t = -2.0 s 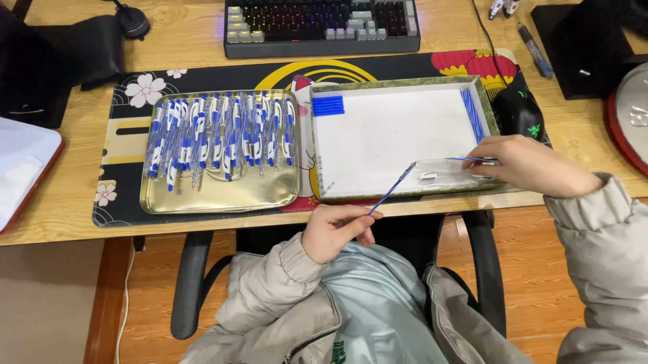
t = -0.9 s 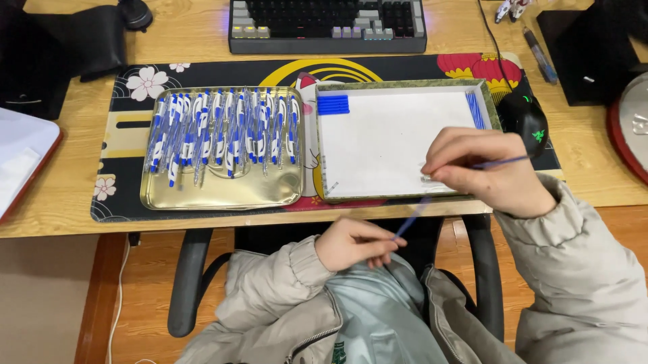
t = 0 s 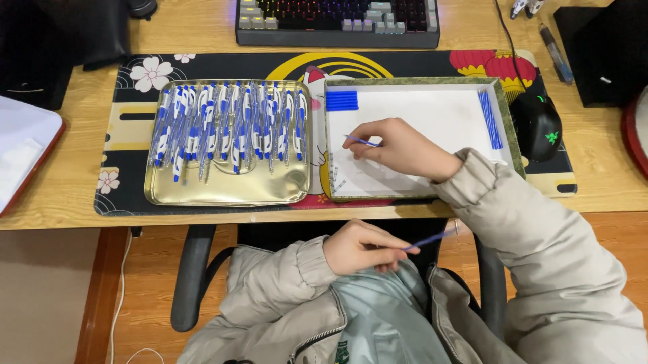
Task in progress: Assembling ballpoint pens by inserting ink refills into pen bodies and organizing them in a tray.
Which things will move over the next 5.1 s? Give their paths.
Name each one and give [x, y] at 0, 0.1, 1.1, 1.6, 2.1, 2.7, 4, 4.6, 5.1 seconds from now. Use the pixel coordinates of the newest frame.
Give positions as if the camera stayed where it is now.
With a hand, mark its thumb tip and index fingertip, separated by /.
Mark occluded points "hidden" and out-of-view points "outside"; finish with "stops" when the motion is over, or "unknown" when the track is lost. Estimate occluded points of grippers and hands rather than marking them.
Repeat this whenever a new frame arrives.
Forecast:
blue ink refill: [364, 142] [380, 137] [477, 129] [477, 122] [475, 127] [474, 126] [528, 164] [500, 162] [491, 178]
blue ink refill: [430, 240] [416, 214] [479, 120] hidden hidden hidden hidden hidden hidden
clear ballpoint pen with white clip: hidden hidden hidden hidden hidden hidden hidden [222, 146] [261, 165]
left hand: [402, 256]/[413, 250] [397, 244]/[409, 239] [391, 224]/[406, 229] [391, 225]/[406, 229] [392, 223]/[405, 229] [392, 224]/[405, 230] [250, 154]/[227, 138] [221, 156]/[209, 147] [270, 158]/[264, 137]
right hand: [353, 149]/[344, 145] [357, 143]/[346, 144] [478, 132]/[496, 156] [486, 128]/[495, 127] [489, 131]/[493, 134] [494, 132]/[499, 131] [510, 158]/[473, 150] [481, 160]/[447, 156] [476, 167]/[445, 170]

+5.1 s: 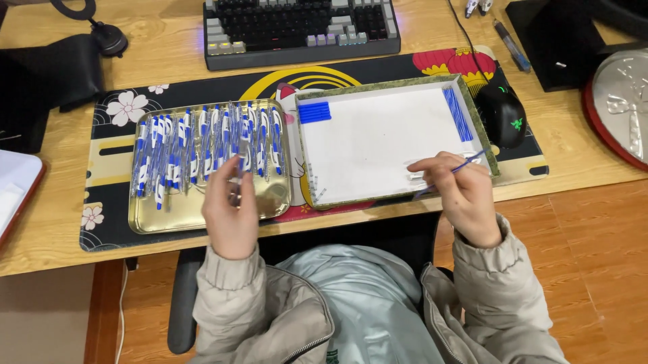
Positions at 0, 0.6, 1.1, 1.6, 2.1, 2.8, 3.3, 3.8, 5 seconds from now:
blue ink refill: [453, 171] [392, 216] [390, 221] [379, 229] [388, 199] [408, 193] [416, 211] [416, 207] [344, 102]
clear ballpoint pen with white clip: [236, 184] [335, 202] [334, 210] [335, 206] [348, 229] [358, 225] [376, 236] [344, 231] [316, 218]
blue pen plunger: hidden hidden hidden hidden hidden hidden [383, 230] [369, 226] [340, 115]
left hand: [245, 176]/[237, 157] [343, 210]/[332, 194] [334, 208]/[334, 196] [332, 208]/[323, 192] [361, 231]/[353, 217] [365, 233]/[356, 220] [379, 243]/[380, 236] [368, 233]/[365, 229] [334, 215]/[338, 196]
right hand: [437, 162]/[411, 168] [370, 211]/[350, 207] [366, 214]/[345, 211] [359, 220]/[342, 210] [363, 210]/[357, 215] [395, 195]/[368, 193] [390, 215]/[382, 220] [385, 207]/[380, 209] [348, 118]/[346, 112]

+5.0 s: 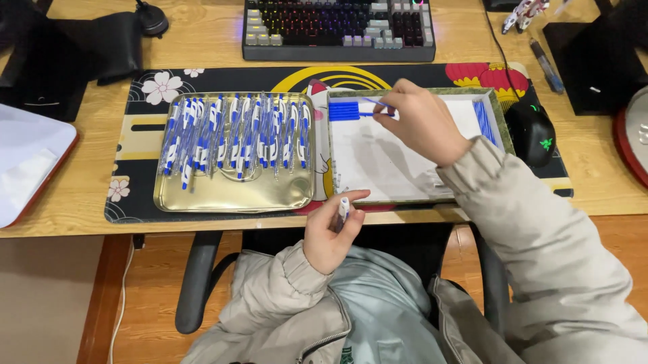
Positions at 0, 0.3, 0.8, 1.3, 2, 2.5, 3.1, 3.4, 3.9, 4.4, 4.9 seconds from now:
blue ink refill: [379, 102] [345, 93] [341, 95] [412, 155] [468, 202] [500, 172] [537, 139] [496, 140] [561, 108] [503, 128] [466, 137]
clear ballpoint pen with white clip: [342, 212] [356, 214] [364, 219] [375, 219] [424, 207] [568, 156] [494, 134] [470, 134] [528, 130] [490, 138] [466, 149]
blue pen plunger: [375, 114] [351, 102] [340, 103] [341, 103] hidden hidden hidden hidden hidden hidden hidden
small metal spring: hidden hidden hidden hidden hidden [434, 217] [420, 224] [422, 223] [430, 206] stops
left hand: [361, 211]/[367, 194] [372, 215]/[378, 194] [385, 231]/[388, 204] [372, 216]/[395, 210] [385, 225]/[393, 216] [400, 243]/[409, 240] stops
right hand: [381, 118]/[379, 113] [358, 108]/[355, 105] [348, 103]/[346, 96] [395, 156]/[385, 154] [427, 209]/[424, 200] [590, 136]/[591, 133] [505, 154]/[506, 144] [480, 148]/[480, 143] [522, 135]/[524, 132] [493, 143]/[499, 142] [457, 154]/[458, 148]

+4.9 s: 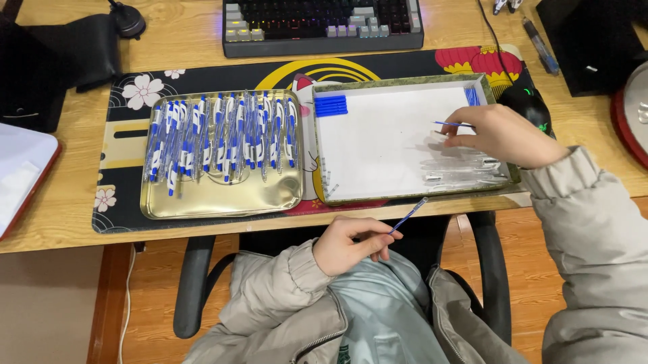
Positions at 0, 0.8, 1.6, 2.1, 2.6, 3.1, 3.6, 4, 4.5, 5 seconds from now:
blue ink refill: [456, 124] [452, 138] [460, 178] [349, 166] [339, 172] [338, 172] [333, 172] [334, 174] [384, 196] [463, 126]
clear ballpoint pen with white clip: [456, 138] [456, 157] stops
blue ink refill: [407, 216] [410, 217] [403, 210] [427, 261] [426, 253] [420, 238] [415, 234] [411, 231] [353, 180] [469, 113]
small metal spring: [421, 202] [427, 202] [416, 191] [387, 188] [362, 187] [340, 185] [332, 185] [330, 186] hidden hidden
left hand: [391, 239]/[400, 237] [391, 240]/[400, 237] [390, 235]/[396, 234] [404, 272]/[409, 267] [403, 267]/[408, 261] [401, 258]/[406, 254] [398, 254]/[404, 251] [398, 249]/[407, 248] [367, 212]/[380, 211] [382, 222]/[392, 192]
right hand: [447, 143]/[448, 137] [445, 158]/[442, 156] [420, 193]/[411, 190] [348, 180]/[353, 183] [343, 188]/[349, 188] [342, 190]/[351, 191] [332, 187]/[350, 190] [328, 189]/[353, 192] [368, 198]/[360, 204] [475, 135]/[482, 143]

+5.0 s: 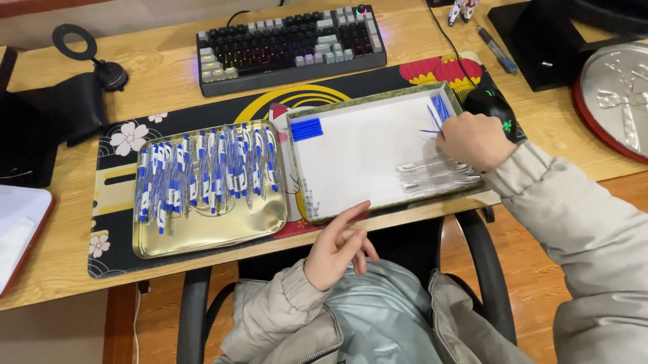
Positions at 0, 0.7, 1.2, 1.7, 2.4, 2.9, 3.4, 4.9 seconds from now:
blue ink refill: [432, 131] [423, 128] [481, 78] [482, 96] [487, 98] [488, 98] [488, 99] [461, 212]
clear ballpoint pen with white clip: hidden hidden hidden hidden hidden [168, 185] [165, 186] [397, 218]
black computer mouse: [492, 111] [492, 111] [490, 107] [492, 112] [493, 114] [492, 114] [493, 115] [467, 124]
left hand: [363, 233]/[369, 203] [369, 239]/[379, 220] [365, 237]/[375, 219] [232, 189]/[225, 171] [183, 198]/[165, 190] [180, 200]/[169, 193] [162, 204]/[151, 192] [350, 238]/[357, 229]
right hand: [444, 139]/[453, 146] [432, 137]/[439, 136] [480, 81]/[488, 93] [474, 113]/[485, 90] [479, 114]/[489, 93] [478, 114]/[489, 93] [479, 115]/[490, 93] [457, 225]/[424, 191]

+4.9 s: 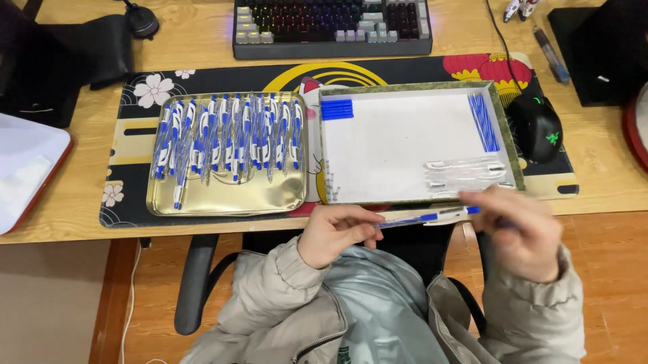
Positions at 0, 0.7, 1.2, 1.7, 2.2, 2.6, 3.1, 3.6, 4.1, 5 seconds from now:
blue ink refill: [506, 223] [499, 192] [405, 210] [403, 225] [400, 217] [404, 204] [426, 198] [424, 220] [370, 137] [331, 123]
clear ballpoint pen with white clip: [427, 217] [426, 208] [389, 211] [358, 208] [356, 216] [360, 224] [368, 215] [391, 238] [398, 247] [396, 250]
blue pen plunger: hidden hidden hidden hidden hidden hidden hidden [397, 229] [366, 143] [335, 120]
left hand: [375, 230]/[382, 222] [368, 219]/[367, 211] [374, 220]/[384, 210] [351, 203]/[351, 188] [358, 215]/[350, 195] [369, 226]/[365, 210] [373, 226]/[369, 209] [393, 251]/[396, 238] [399, 255]/[404, 241] [397, 258]/[404, 244]
right hand: [502, 236]/[466, 194] [458, 200]/[452, 199] [389, 212]/[379, 189] [386, 217]/[368, 206] [383, 211]/[366, 208] [389, 206]/[376, 215] [413, 194]/[388, 188] [394, 225]/[389, 228] [383, 146]/[378, 140] [341, 131]/[340, 126]

